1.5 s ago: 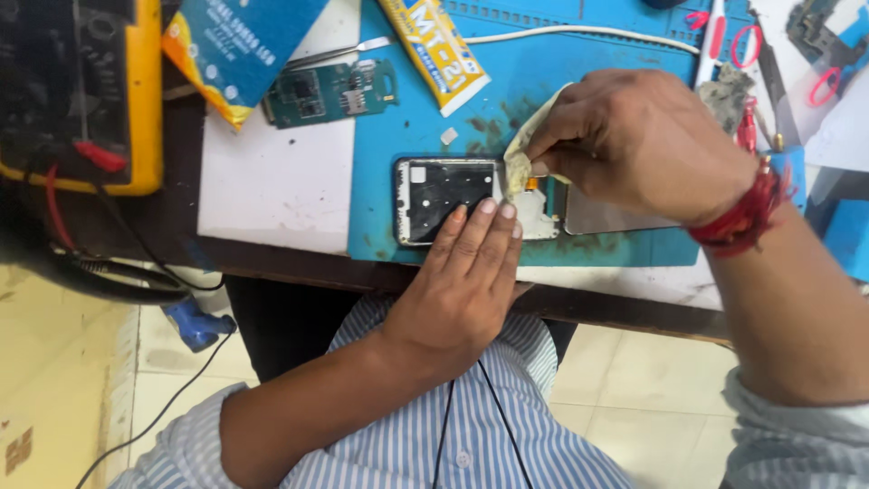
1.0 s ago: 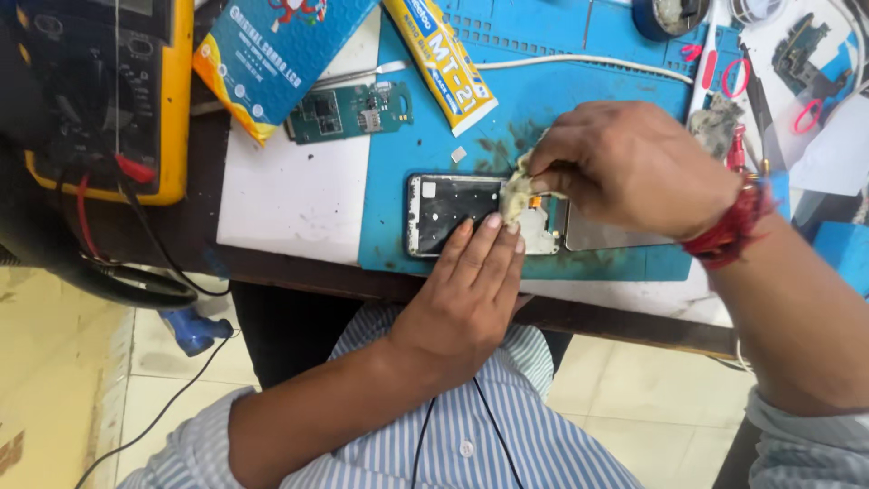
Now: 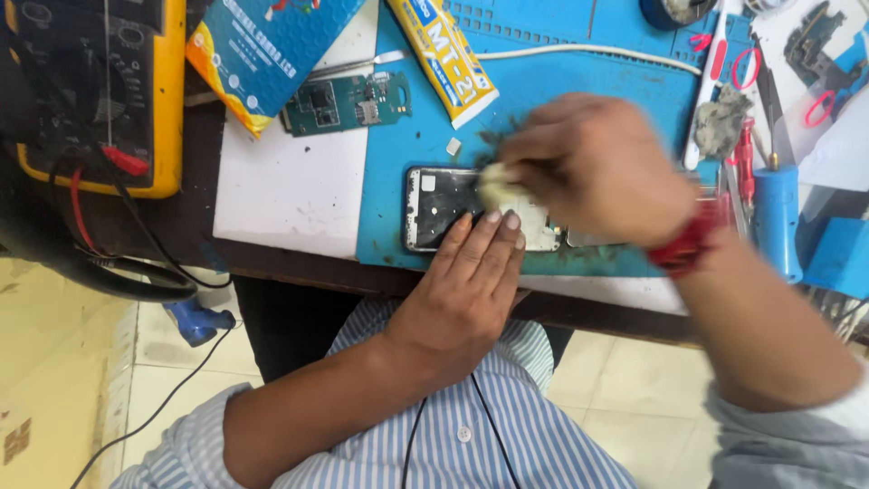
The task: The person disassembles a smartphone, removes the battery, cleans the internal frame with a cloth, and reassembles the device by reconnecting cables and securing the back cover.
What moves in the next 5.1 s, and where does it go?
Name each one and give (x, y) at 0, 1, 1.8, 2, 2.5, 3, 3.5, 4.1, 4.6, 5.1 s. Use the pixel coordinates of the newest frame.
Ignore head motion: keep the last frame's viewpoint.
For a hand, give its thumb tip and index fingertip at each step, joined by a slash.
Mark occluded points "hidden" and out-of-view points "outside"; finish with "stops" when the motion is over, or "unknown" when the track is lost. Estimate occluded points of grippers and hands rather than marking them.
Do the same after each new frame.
stained yellow cloth: (497, 185) (563, 129) (429, 166) (437, 165) (458, 160) (249, 55) stops
purple smartphone body: (478, 209) (485, 214) (445, 223) (522, 202) (502, 227) (502, 227) (570, 195) (530, 191) (519, 151) (475, 212)
replacement screen with printed film: (604, 234) (604, 234) (604, 234) (604, 234) (652, 254) (655, 243) (730, 250) (676, 264) (697, 286) (629, 309)
left hand: (507, 301)/(513, 240) (515, 305)/(513, 240) (499, 309)/(513, 249) (506, 304)/(509, 248) (442, 190)/(436, 157) (446, 213)/(430, 117) (531, 226)/(516, 214) (499, 200)/(512, 174) (535, 206)/(553, 133) (425, 208)/(499, 148)
right hand: (507, 174)/(505, 163) (577, 137)/(592, 136) (450, 179)/(447, 170) (383, 142)/(371, 111) (568, 261)/(597, 154) (585, 262)/(604, 156) (628, 229)/(643, 201) (626, 247)/(619, 214) (572, 277)/(601, 198) (490, 301)/(561, 204)

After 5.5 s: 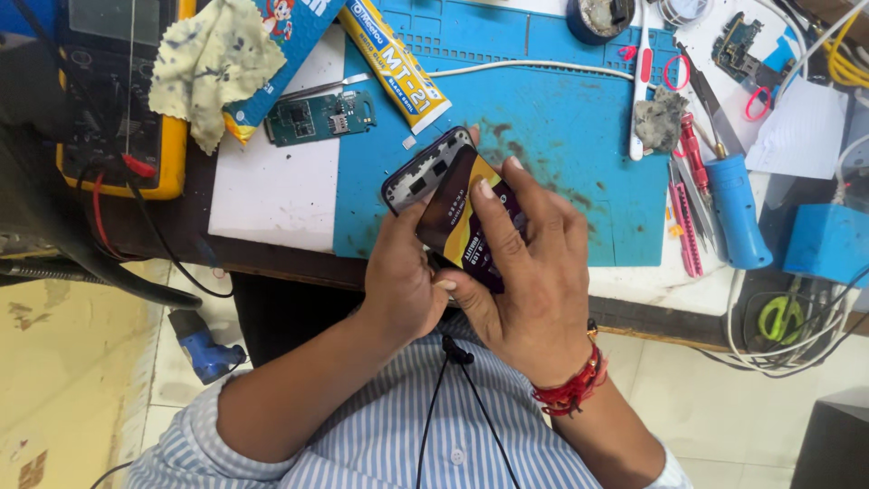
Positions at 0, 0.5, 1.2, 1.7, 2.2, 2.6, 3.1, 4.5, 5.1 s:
purple smartphone body: (434, 183) (451, 225) (456, 224) (457, 232) (503, 272) (501, 288) (502, 296) (457, 295) (443, 313)
replacement screen with printed film: (471, 220) (453, 226) (461, 220) (462, 230) (496, 281) (502, 287) (502, 294) (484, 291) (456, 306)
left hand: (428, 194)/(467, 161) (350, 213)/(463, 151) (369, 226)/(469, 166) (402, 253)/(478, 167) (489, 291)/(508, 251) (482, 302)/(501, 268) (492, 311)/(507, 274) (458, 274)/(466, 266) (427, 242)/(448, 238)
right hand: (438, 278)/(486, 181) (440, 270)/(474, 189) (438, 282)/(466, 199) (442, 289)/(466, 208) (541, 283)/(543, 257) (533, 300)/(532, 267) (535, 302)/(536, 269) (665, 111)/(665, 112) (668, 136)/(696, 131)

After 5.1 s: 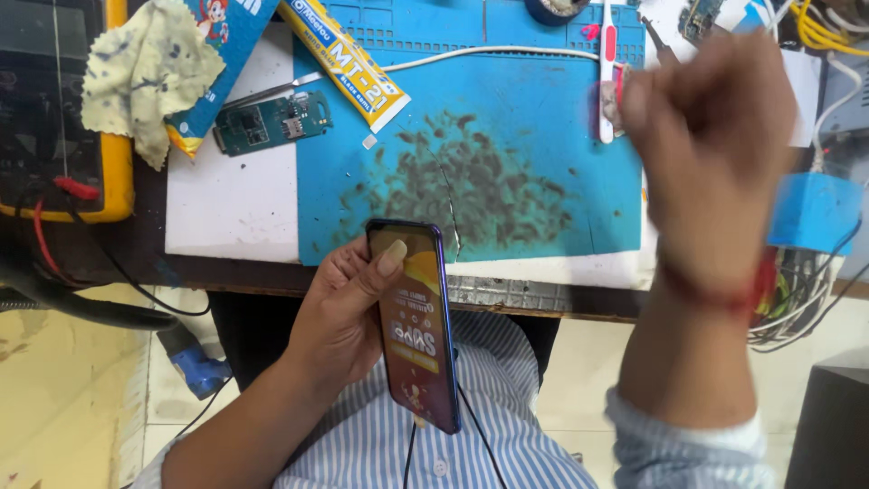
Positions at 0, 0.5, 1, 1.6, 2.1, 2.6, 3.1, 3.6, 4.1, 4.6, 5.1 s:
purple smartphone body: (414, 323) (427, 322) (431, 306) (312, 248) (490, 422) (431, 381) (438, 338) (483, 200) (488, 224) stops
replacement screen with printed film: (413, 326) (429, 325) (433, 314) (311, 252) (481, 422) (415, 395) (433, 352) (488, 202) (492, 223) stops
pink rubber band: hidden hidden (558, 451) (435, 220) (474, 349) (468, 352) (476, 312) (441, 163) (442, 215) stops
crumpled grey wad: (614, 102) (614, 102) (614, 102) (614, 102) (614, 102) (614, 102) (614, 102) (640, 104) hidden hidden hidden
left hand: (391, 252)/(415, 245) (420, 275)/(436, 258) (437, 297)/(444, 285) (320, 190)/(339, 180) (477, 435)/(456, 406) (433, 340)/(453, 322) (450, 330)/(444, 322) (439, 179)/(460, 155) (407, 294)/(405, 239) (432, 291)/(439, 254) (433, 295)/(443, 264)
right hand: (636, 121)/(664, 114) (571, 308)/(599, 251) (526, 398)/(544, 268) (663, 336)/(600, 296) (427, 252)/(389, 236) (474, 297)/(432, 282) (487, 348)/(465, 267) (630, 143)/(651, 117) (636, 136)/(645, 118) (623, 126)/(640, 88) (618, 128)/(630, 90)

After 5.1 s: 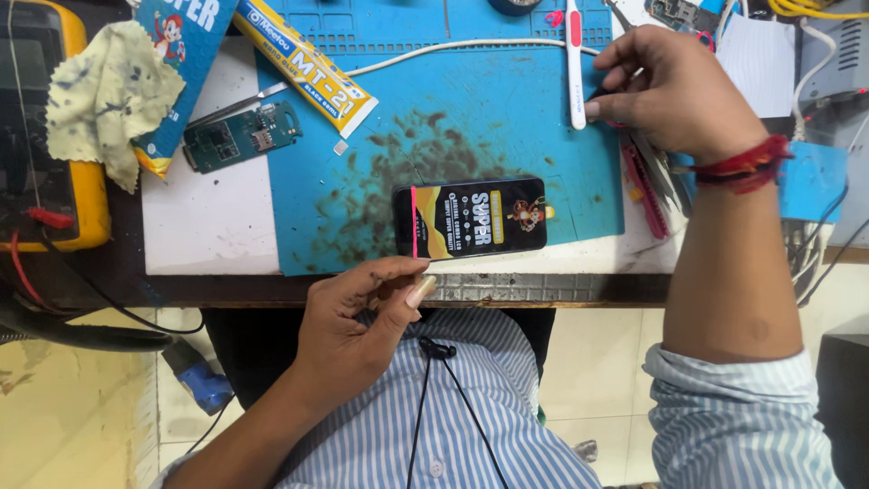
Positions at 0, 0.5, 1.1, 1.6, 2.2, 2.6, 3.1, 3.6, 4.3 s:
SIM card tray: hidden (590, 246) (388, 264) (391, 254) (395, 261) (399, 264) (427, 272) (391, 261) (421, 286)
red and white SIM card: hidden (585, 119) (585, 119) (585, 119) (585, 119) (585, 119) (585, 119) (586, 116) (427, 271)
left hand: (416, 295)/(423, 263) (433, 276)/(455, 251) (372, 244)/(420, 238) (370, 238)/(413, 208) (378, 255)/(416, 215) (385, 263)/(423, 219) (407, 267)/(432, 235) (387, 275)/(411, 240) (422, 295)/(443, 262)
right hand: (594, 111)/(602, 72) (546, 216)/(560, 218) (591, 115)/(599, 107) (468, 256)/(462, 241) (414, 280)/(424, 244) (413, 287)/(426, 249) (433, 280)/(448, 247) (601, 120)/(603, 104) (454, 282)/(474, 248)

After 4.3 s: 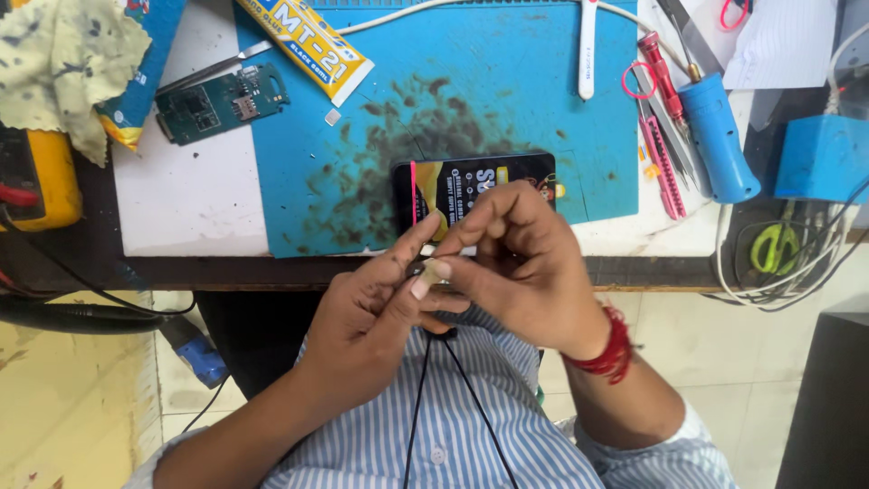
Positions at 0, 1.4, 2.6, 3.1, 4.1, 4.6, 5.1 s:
SIM card tray: (420, 268) (420, 281) (389, 258) (323, 248) (349, 269) (373, 273) (375, 279)
small white SIM card: (331, 117) (331, 117) (331, 117) (354, 157) (401, 240) (389, 268) (380, 276)
red and white SIM card: (428, 251) (419, 285) hidden (311, 259) (341, 276) (359, 286) (364, 290)
left hand: (421, 277)/(443, 242) (413, 312)/(423, 218) (372, 274)/(395, 237) (293, 254)/(319, 231) (330, 276)/(343, 246) (348, 284)/(366, 255) (360, 288)/(373, 255)
right hand: (456, 263)/(478, 227) (439, 287)/(446, 232) (407, 256)/(398, 242) (334, 122)/(330, 111) (415, 244)/(414, 223) (408, 275)/(404, 238) (398, 279)/(402, 233)

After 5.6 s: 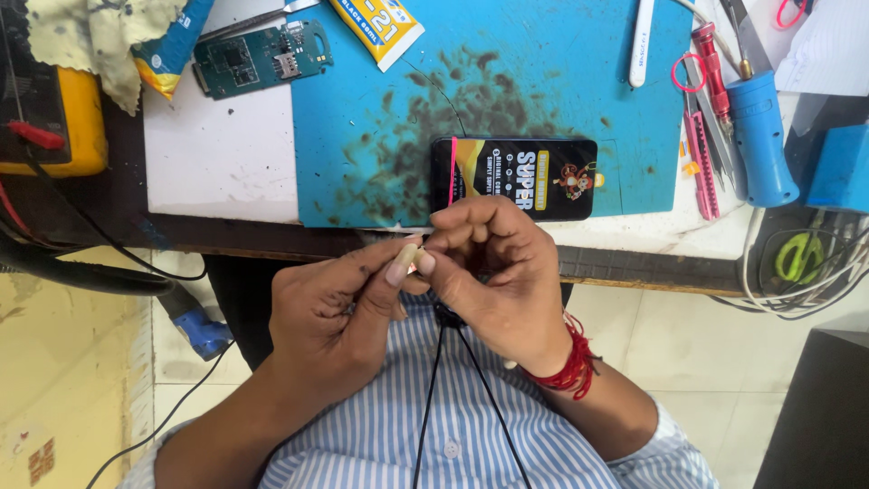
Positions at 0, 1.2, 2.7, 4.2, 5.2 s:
SIM card tray: (414, 255) (360, 198) (418, 207) (431, 209) (424, 211)
small white SIM card: (414, 250) (365, 192) (423, 197) hidden hidden
red and white SIM card: (411, 269) (377, 250) hidden hidden hidden
left hand: (403, 263)/(418, 236) (334, 197)/(358, 182) (394, 205)/(419, 179) (411, 218)/(433, 188) (404, 211)/(415, 190)
right hand: (432, 259)/(439, 219) (409, 235)/(406, 213) (458, 202)/(457, 158) (432, 218)/(435, 171) (444, 207)/(458, 165)

